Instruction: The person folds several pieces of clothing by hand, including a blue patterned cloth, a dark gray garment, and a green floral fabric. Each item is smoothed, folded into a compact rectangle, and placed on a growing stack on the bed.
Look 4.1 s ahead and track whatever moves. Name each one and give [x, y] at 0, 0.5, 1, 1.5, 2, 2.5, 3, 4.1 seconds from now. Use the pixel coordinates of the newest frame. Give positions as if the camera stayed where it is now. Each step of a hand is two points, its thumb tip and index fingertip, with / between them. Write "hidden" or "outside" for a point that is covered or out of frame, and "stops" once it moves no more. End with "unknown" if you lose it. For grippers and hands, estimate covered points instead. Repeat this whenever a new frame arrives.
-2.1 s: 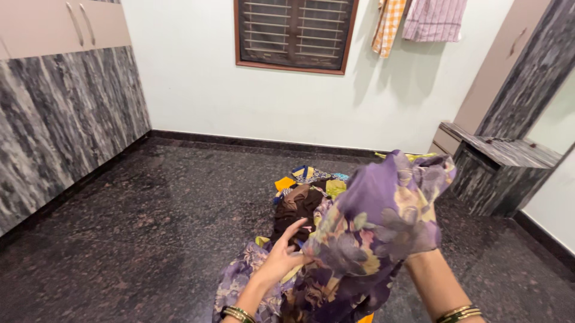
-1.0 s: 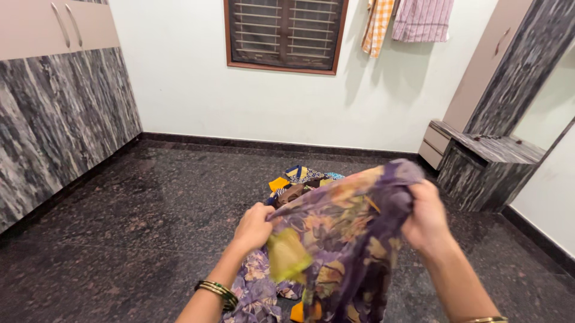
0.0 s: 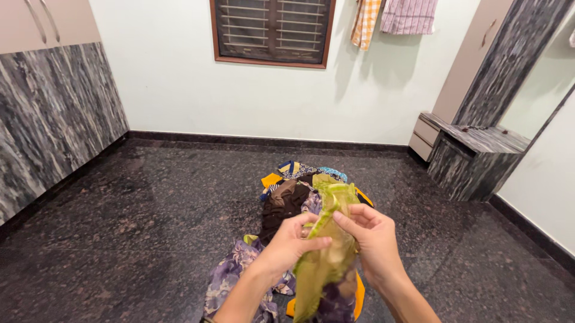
purple floral saree with green border: [322, 262] [321, 259] [332, 268] [326, 246] [307, 257] [314, 273] [345, 270] [334, 281]
left hand: [332, 241]/[331, 227] [310, 223]/[316, 226] [317, 268]/[308, 260] [215, 176]/[222, 172] [264, 178]/[264, 193] [330, 232]/[325, 229] [283, 258]/[279, 262] [297, 289]/[290, 269]
right hand: [339, 216]/[337, 211] [370, 218]/[361, 216] [405, 190]/[395, 187] [455, 212]/[451, 207] [455, 182]/[442, 181] [323, 231]/[318, 221] [449, 188]/[444, 184] [426, 223]/[422, 216]

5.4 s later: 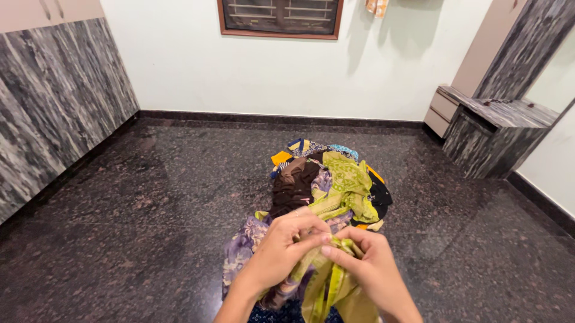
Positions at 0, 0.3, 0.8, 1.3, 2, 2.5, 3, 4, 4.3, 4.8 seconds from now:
purple floral saree with green border: [314, 265] [319, 267] [327, 268] [323, 263] [336, 242] [309, 251] [310, 261] [295, 247] [305, 243] [305, 253]
left hand: [326, 240]/[325, 237] [319, 245]/[317, 238] [326, 247]/[331, 245] [341, 229]/[339, 223] [223, 164]/[241, 168] [247, 218]/[234, 204] [317, 221]/[320, 214] [192, 156]/[194, 161] [278, 188]/[284, 193] [278, 205]/[278, 192]
right hand: [323, 250]/[321, 245] [338, 234]/[333, 236] [361, 228]/[356, 233] [340, 235]/[360, 246] [482, 214]/[479, 234] [403, 196]/[414, 216] [330, 216]/[359, 225] [441, 234]/[450, 224] [361, 198]/[372, 179] [322, 213]/[318, 206]

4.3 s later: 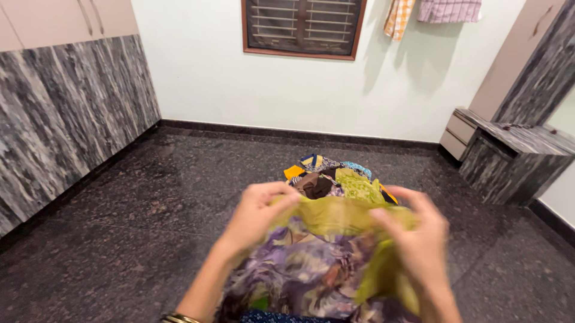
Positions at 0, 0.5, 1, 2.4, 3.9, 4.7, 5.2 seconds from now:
purple floral saree with green border: [323, 256] [323, 265] [330, 256] [326, 266] [323, 230] [344, 263] [364, 269]
left hand: [301, 200]/[306, 206] [300, 216]/[300, 204] [229, 194]/[234, 181] [249, 201]/[250, 213] [173, 141]/[142, 119] [356, 232]/[355, 227] [342, 246]/[342, 244]
right hand: [380, 216]/[391, 198] [342, 228]/[338, 221] [407, 217]/[405, 211] [435, 220]/[449, 232] [474, 215]/[469, 216] [368, 220]/[366, 223] [443, 219]/[432, 226]

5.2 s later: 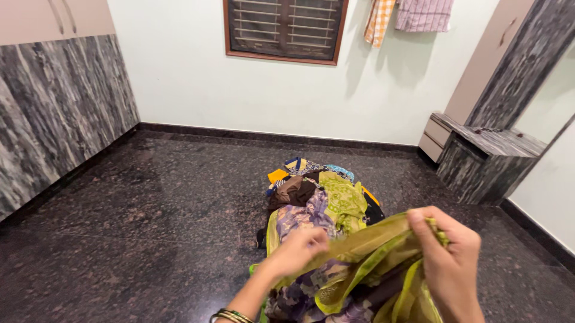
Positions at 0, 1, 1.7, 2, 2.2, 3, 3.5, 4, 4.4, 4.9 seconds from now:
purple floral saree with green border: [346, 269] [335, 270] [371, 279] [369, 282] [372, 282] [291, 239] [329, 260] [342, 270] [364, 266] [276, 238]
left hand: [324, 247]/[324, 245] [328, 245]/[326, 233] [295, 216]/[290, 213] [344, 272]/[351, 252] [327, 269]/[329, 258] [178, 87]/[177, 82] [332, 213]/[333, 212] [319, 230]/[326, 216] [243, 208]/[242, 205] [126, 137]/[106, 98]
right hand: [418, 217]/[408, 224] [365, 226]/[362, 216] [451, 221]/[445, 216] [424, 223]/[418, 219] [455, 218]/[444, 215] [402, 225]/[401, 224] [371, 223]/[377, 224] [379, 236]/[376, 232] [490, 231]/[481, 229] [439, 221]/[437, 216]

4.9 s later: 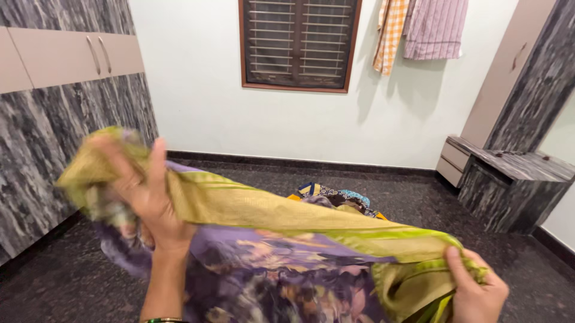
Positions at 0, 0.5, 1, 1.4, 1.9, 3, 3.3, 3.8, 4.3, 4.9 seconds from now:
purple floral saree with green border: [296, 260] [340, 291] [328, 287] [329, 294] [333, 297] [363, 292] [318, 278] [326, 281] [319, 285] [323, 292]
left hand: [175, 170]/[164, 139] [233, 240]/[238, 237] [278, 228]/[280, 244] [327, 268]/[321, 264] [340, 265]/[335, 273] [254, 234]/[262, 229] [135, 184]/[121, 167] [209, 219]/[212, 213] [228, 213]/[235, 227] [330, 261]/[331, 256]
right hand: [454, 249]/[452, 244] [515, 252]/[506, 257] [401, 253]/[407, 252] [342, 262]/[340, 269] [340, 288]/[336, 273] [497, 264]/[484, 269] [429, 257]/[421, 260] [488, 240]/[481, 245] [438, 236]/[435, 249] [330, 265]/[326, 266]

